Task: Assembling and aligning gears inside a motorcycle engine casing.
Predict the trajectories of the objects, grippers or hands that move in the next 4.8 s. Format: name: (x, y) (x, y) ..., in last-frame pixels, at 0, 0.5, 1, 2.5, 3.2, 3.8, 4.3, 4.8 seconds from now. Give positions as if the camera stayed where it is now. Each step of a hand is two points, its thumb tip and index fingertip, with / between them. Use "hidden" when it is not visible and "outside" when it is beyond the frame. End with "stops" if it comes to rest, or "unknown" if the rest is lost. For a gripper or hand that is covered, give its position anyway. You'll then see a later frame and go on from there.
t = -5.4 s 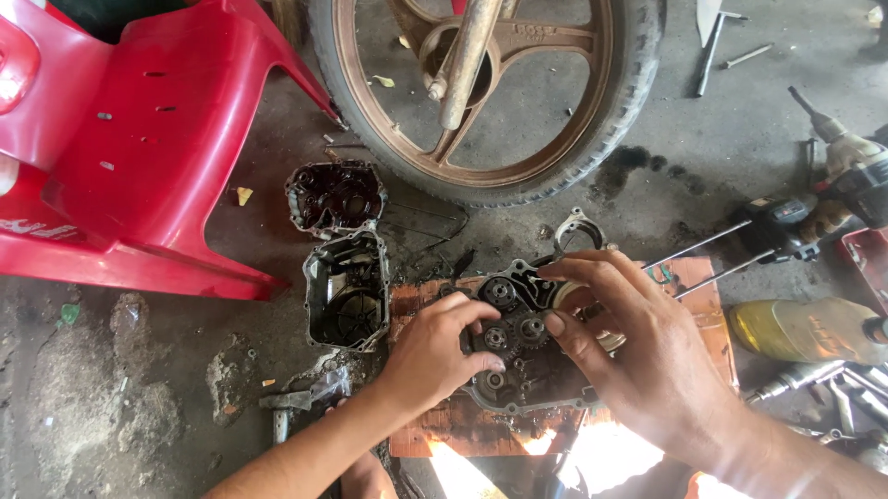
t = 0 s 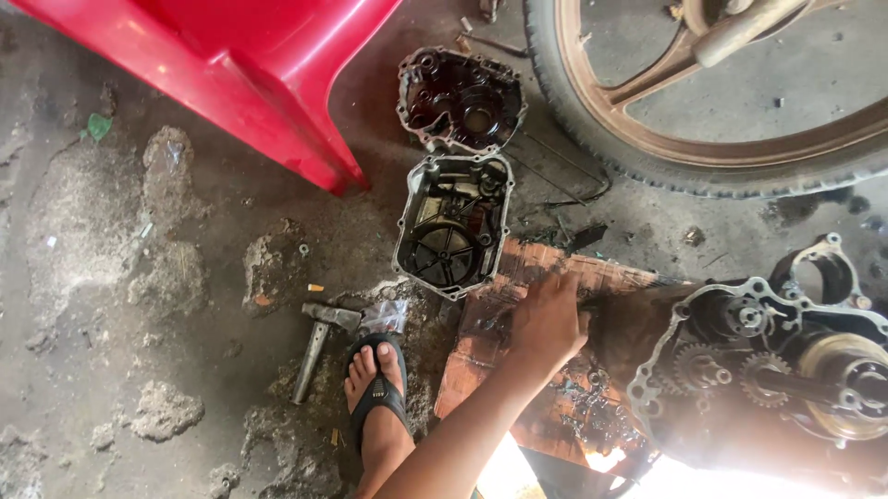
small toothed steel gear: hidden hidden (838, 472) outside outside outside outside outside
left hand: (584, 314)/(569, 284) (560, 356)/(557, 348) outside outside/(811, 486) outside outside outside outside

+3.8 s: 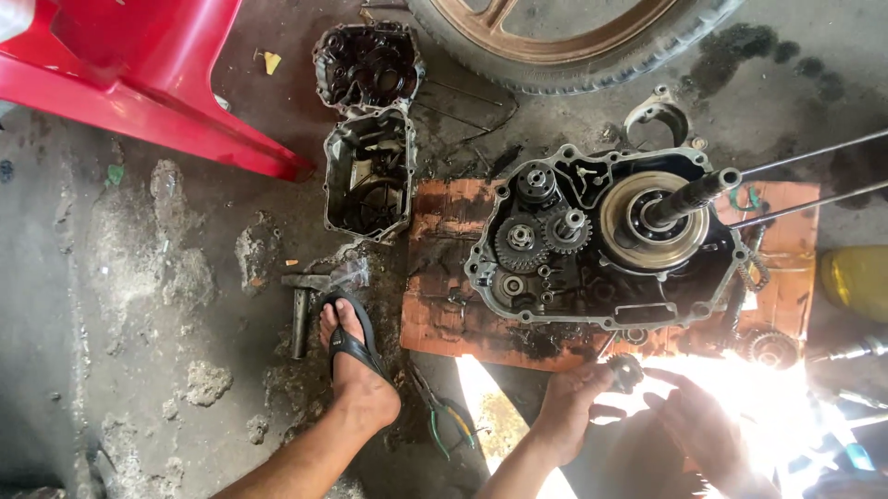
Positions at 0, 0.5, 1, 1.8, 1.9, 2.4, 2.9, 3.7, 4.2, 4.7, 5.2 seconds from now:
small toothed steel gear: (623, 371) (629, 378) (645, 394) (667, 392) (654, 390) (672, 407) (642, 399) (713, 421) (686, 408) hidden hidden
left hand: (614, 375)/(624, 382) (612, 383)/(634, 382) (652, 402)/(663, 387) (662, 406)/(685, 400) (664, 407)/(683, 395) (657, 415)/(672, 398) (612, 421)/(617, 378) (779, 496)/(769, 396) (780, 487)/(774, 430) (748, 451)/(755, 412) (736, 407)/(751, 365)
right hand: (670, 395)/(650, 371) (653, 394)/(636, 377) (673, 412)/(655, 390) (657, 417)/(680, 403) (662, 427)/(670, 405) (713, 459)/(714, 443) (725, 463)/(770, 437) (765, 470)/(795, 438) (700, 426)/(682, 399) (736, 435)/(713, 423) (802, 391)/(804, 382)

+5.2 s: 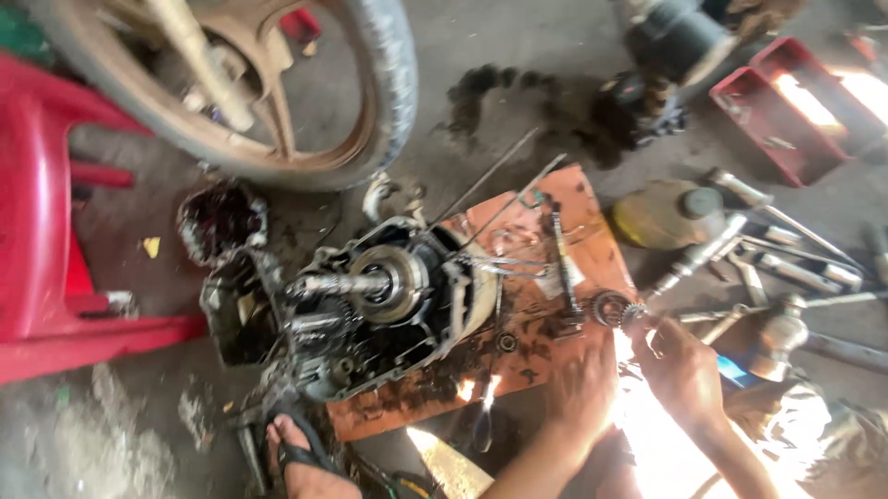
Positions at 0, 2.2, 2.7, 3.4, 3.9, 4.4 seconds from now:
left hand: (613, 367)/(604, 326) (415, 384)/(430, 387) (352, 357)/(316, 314) (330, 361)/(312, 324) (325, 361)/(301, 323) (279, 365)/(270, 330)

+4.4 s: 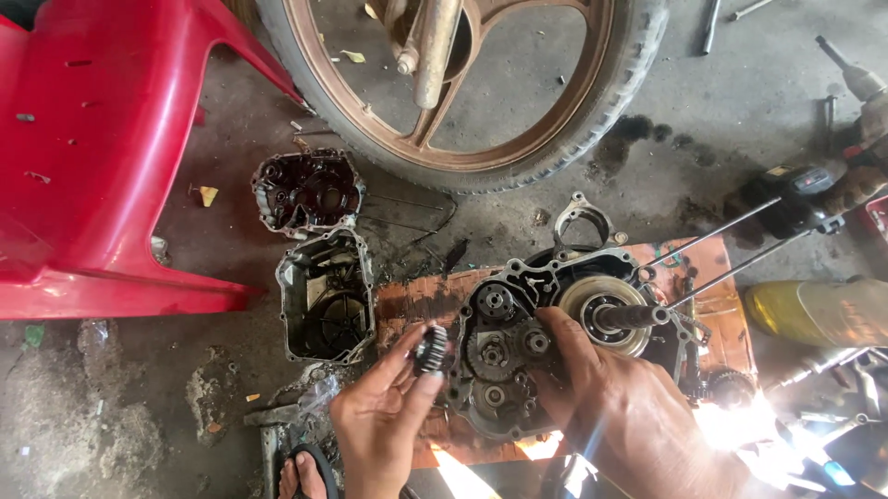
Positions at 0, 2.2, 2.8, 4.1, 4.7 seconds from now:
small toothed steel gear: (433, 349) (488, 375) (497, 476) (475, 384) hidden
left hand: (439, 381)/(421, 332) (482, 395)/(492, 354) (477, 498)/(484, 475) (482, 422)/(469, 405) (491, 396)/(489, 403)

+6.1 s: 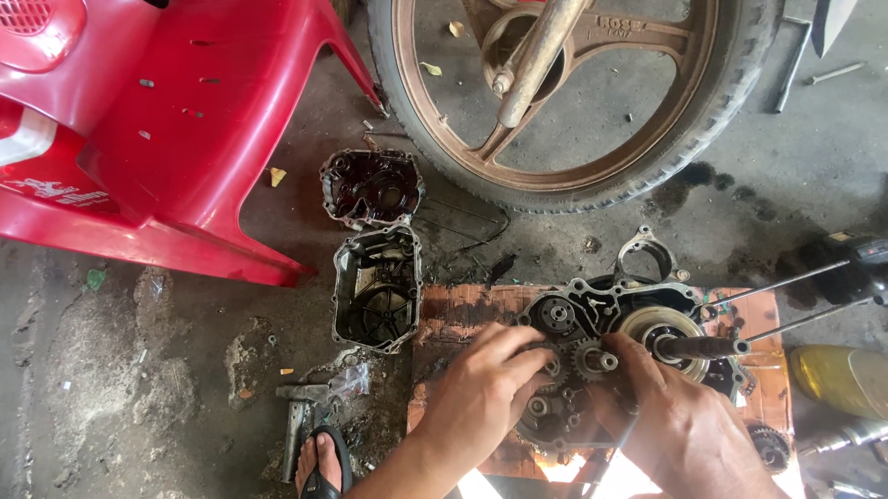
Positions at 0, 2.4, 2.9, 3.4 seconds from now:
left hand: (542, 376)/(551, 355) (557, 373)/(556, 354) (575, 375)/(562, 365) (354, 428)/(336, 435)

